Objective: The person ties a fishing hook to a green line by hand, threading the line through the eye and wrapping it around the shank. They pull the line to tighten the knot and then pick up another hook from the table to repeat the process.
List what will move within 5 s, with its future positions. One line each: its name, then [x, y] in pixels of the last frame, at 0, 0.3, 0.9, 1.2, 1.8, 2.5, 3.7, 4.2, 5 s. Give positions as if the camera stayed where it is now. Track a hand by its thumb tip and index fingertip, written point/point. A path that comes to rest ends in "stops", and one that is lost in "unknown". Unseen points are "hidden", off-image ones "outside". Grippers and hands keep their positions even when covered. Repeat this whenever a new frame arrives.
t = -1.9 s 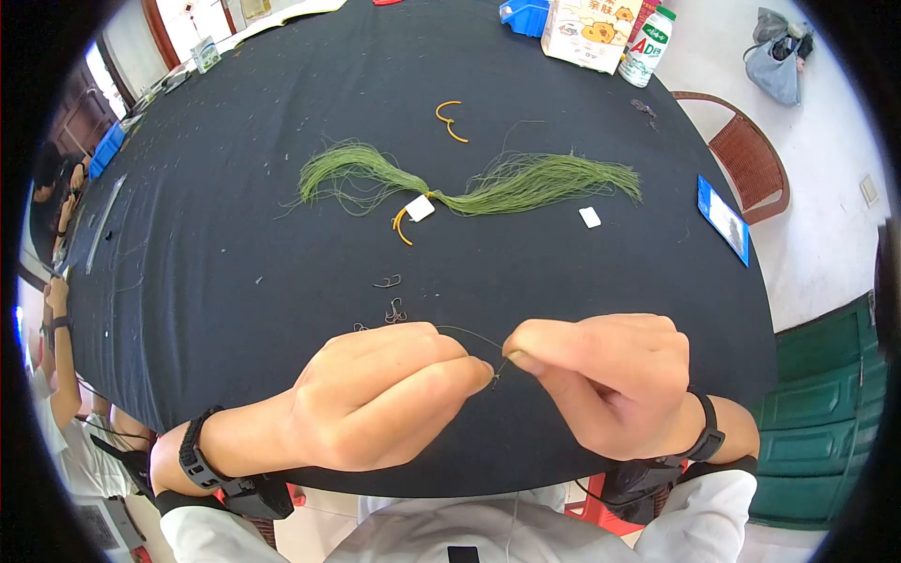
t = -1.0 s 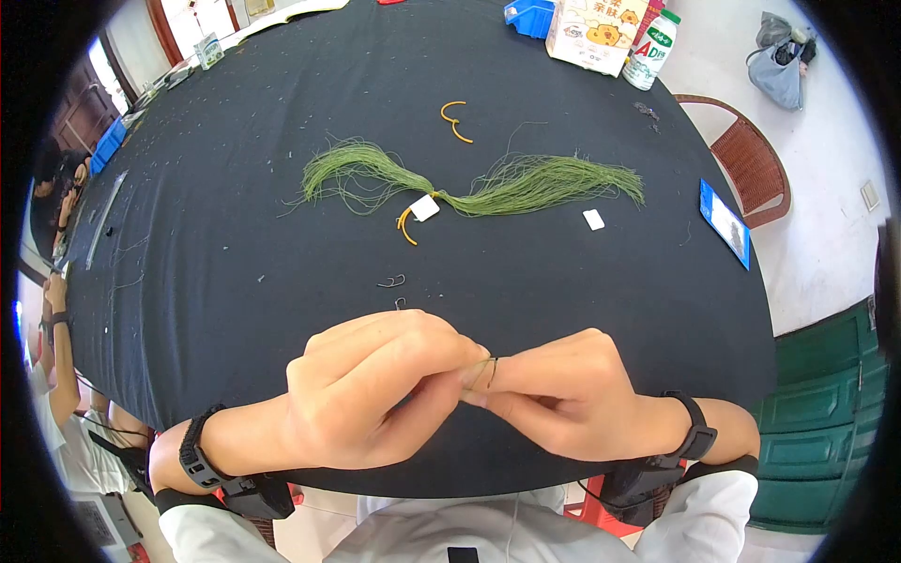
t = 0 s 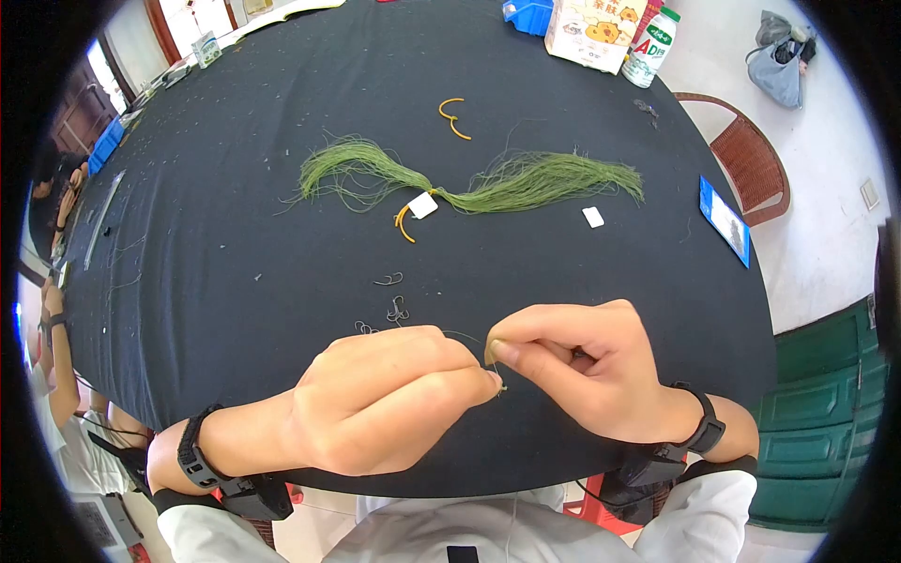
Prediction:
green fishing line strand: [476, 341] [494, 376] [498, 355] [498, 344] [498, 407] [464, 335] [511, 319] [540, 265] [490, 345]
small metal fishing hook: [503, 387] [496, 372] [500, 382] [502, 395] [500, 369] [467, 346] [540, 310] [614, 188] hidden
left hand: [458, 376]/[486, 380] [454, 365]/[473, 360] [452, 380]/[472, 369] [459, 388]/[478, 378] [450, 367]/[472, 355] [432, 341]/[437, 324] [464, 352]/[481, 332] [474, 347]/[490, 331] [483, 384]/[484, 313]
right hand: [510, 355]/[497, 347] [485, 384]/[460, 370] [522, 408]/[511, 398] [527, 351]/[523, 322] [476, 375]/[457, 388] [501, 368]/[482, 333] [556, 302]/[524, 301] [640, 186]/[611, 176] [525, 345]/[508, 346]

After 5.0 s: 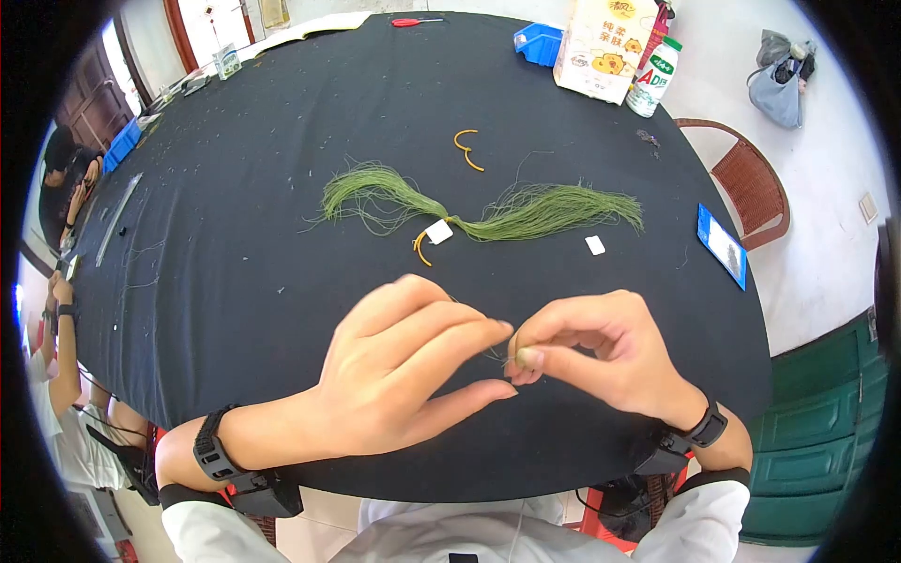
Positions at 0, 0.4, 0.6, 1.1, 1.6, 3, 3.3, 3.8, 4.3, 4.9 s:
green fishing line strand: [501, 358] [462, 311] [461, 309] [521, 320] [581, 276] [485, 367] [497, 367] [518, 314] [505, 338] [509, 354]
small metal fishing hook: hidden hidden hidden [495, 350] [485, 347] [493, 344] [498, 353] [499, 358] [477, 344] [473, 382]
left hand: [494, 393]/[498, 328] [481, 376]/[487, 359] [477, 369]/[488, 358] [484, 353]/[483, 353] [474, 349]/[473, 350] [466, 347]/[473, 332] [468, 354]/[479, 342] [465, 360]/[482, 352] [457, 351]/[459, 346] [457, 391]/[448, 392]
right hand: [532, 358]/[517, 359] [513, 366]/[504, 368] [511, 362]/[501, 364] [569, 290]/[559, 283] [693, 195]/[693, 190] [513, 354]/[503, 344] [520, 361]/[501, 356] [528, 360]/[513, 356] [536, 336]/[538, 329] [540, 329]/[544, 328]

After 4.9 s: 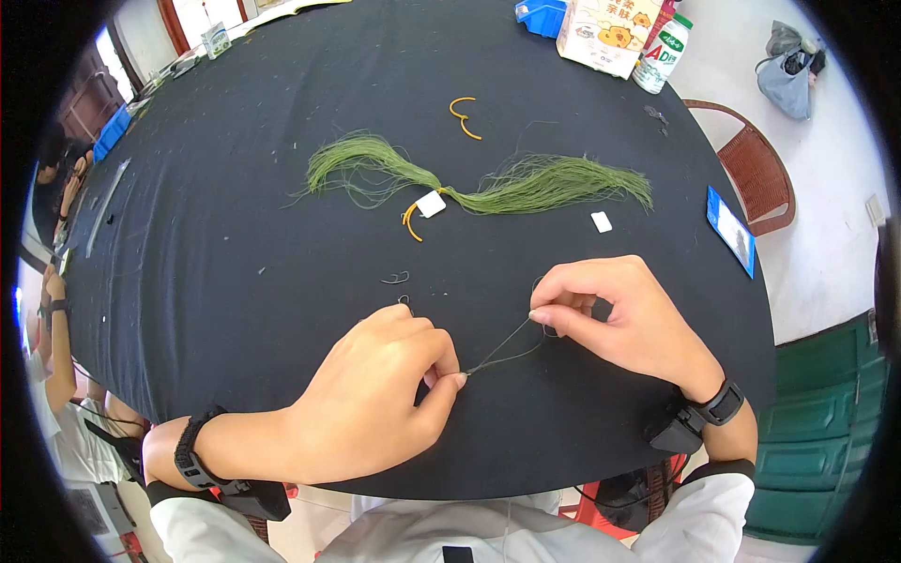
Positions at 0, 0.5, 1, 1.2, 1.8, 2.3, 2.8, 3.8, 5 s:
green fishing line strand: [507, 342] [502, 346] [498, 349] [497, 348] [514, 345] [533, 314] [546, 302] [616, 237] hidden
small metal fishing hook: [466, 373] [470, 377] [443, 385] [443, 385] [473, 372] [467, 362] [465, 361] hidden hidden
left hand: [449, 382]/[438, 384] [454, 389]/[435, 388] [459, 394]/[440, 376] [465, 391]/[464, 366] [454, 380]/[458, 368] [448, 369]/[451, 363] [450, 366]/[448, 364] [499, 341]/[516, 288] [465, 250]/[473, 218]
right hand: [542, 314]/[547, 313] [540, 321]/[544, 319] [540, 322]/[541, 319] [539, 324]/[541, 319] [562, 326]/[564, 319] [606, 270]/[613, 265] [621, 246]/[632, 254] [678, 227]/[689, 235] [602, 284]/[612, 268]

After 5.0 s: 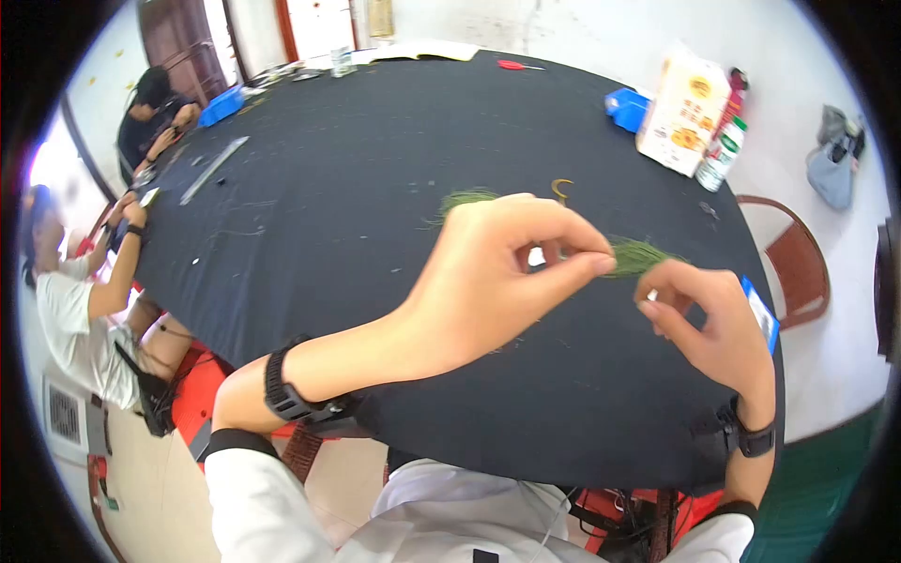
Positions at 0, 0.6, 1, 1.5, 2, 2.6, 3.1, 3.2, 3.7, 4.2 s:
green fishing line strand: hidden [376, 177] [307, 174] [270, 174] [266, 182] stops
small metal fishing hook: hidden hidden [338, 217] [289, 191] [282, 190] hidden hidden hidden hidden hidden
green fishing line strand: hidden hidden hidden hidden hidden hidden hidden [610, 223] [628, 225] [727, 248]
left hand: [590, 267]/[594, 255] [367, 131]/[376, 129] [282, 130]/[283, 134] [232, 166]/[236, 167] [224, 180]/[227, 185] [349, 174]/[342, 186] [541, 243]/[549, 224] [546, 246]/[553, 229] [539, 249]/[540, 243] [539, 249]/[540, 242]
right hand: [646, 309]/[652, 301] [643, 333]/[646, 330] [639, 329]/[641, 327] [636, 326]/[638, 326] [638, 325]/[639, 325] [631, 285]/[634, 293] [636, 209]/[637, 206] [628, 213]/[628, 207] [651, 219]/[658, 217] [795, 234]/[796, 234]

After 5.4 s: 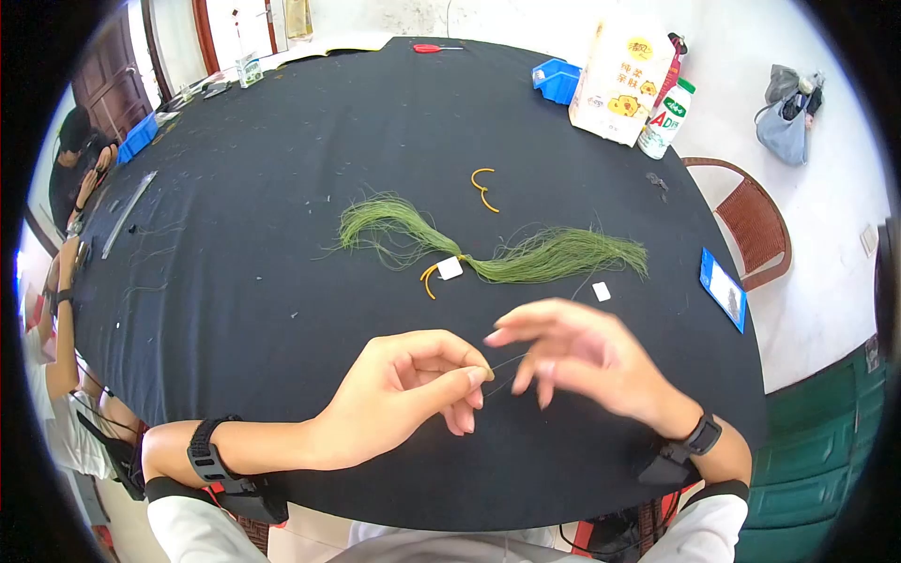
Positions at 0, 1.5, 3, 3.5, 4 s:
green fishing line strand: [514, 359] [518, 318] hidden [523, 315] [522, 316]
left hand: [476, 376]/[485, 378] [461, 367]/[467, 361] [409, 354]/[405, 338] [405, 345]/[397, 338] [424, 337]/[424, 323]
right hand: [539, 368]/[507, 315] [487, 370]/[465, 366] unknown

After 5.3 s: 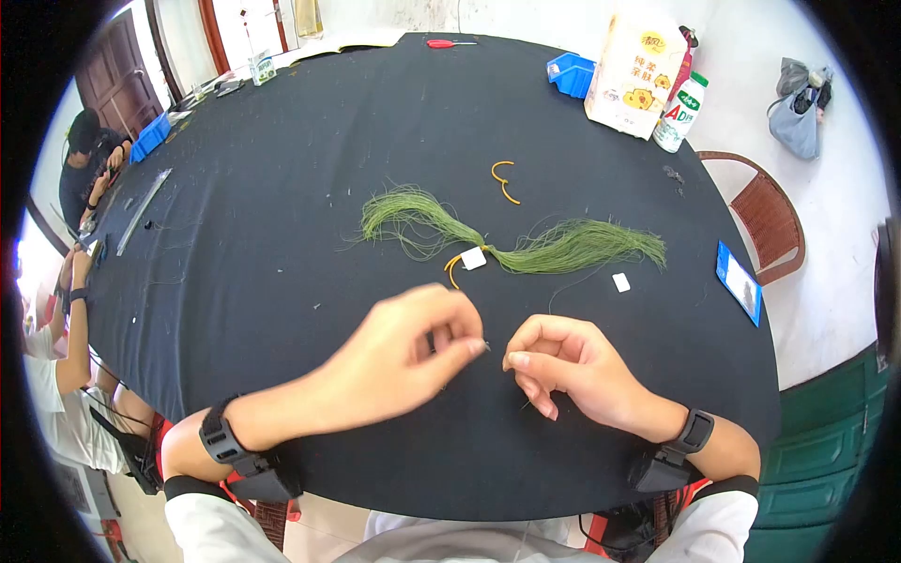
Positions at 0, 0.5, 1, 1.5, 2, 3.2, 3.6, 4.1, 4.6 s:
green fishing line strand: [550, 301] [554, 311] stops
small metal fishing hook: [484, 346] [498, 368] [505, 374] [508, 378] [509, 382] [509, 389] [512, 377] stops
left hand: [472, 347]/[466, 338] [489, 370]/[488, 366] [487, 383]/[493, 369] [491, 391]/[499, 376] [486, 390]/[498, 373] [489, 393]/[502, 381] [487, 385]/[499, 372] stops
right hand: [518, 359]/[509, 368] [513, 375]/[508, 375] [518, 384]/[517, 369] [522, 393]/[523, 380] [524, 387]/[514, 390] [523, 385]/[515, 395] [533, 374]/[528, 381] [522, 386]/[519, 388] [522, 384]/[522, 387]

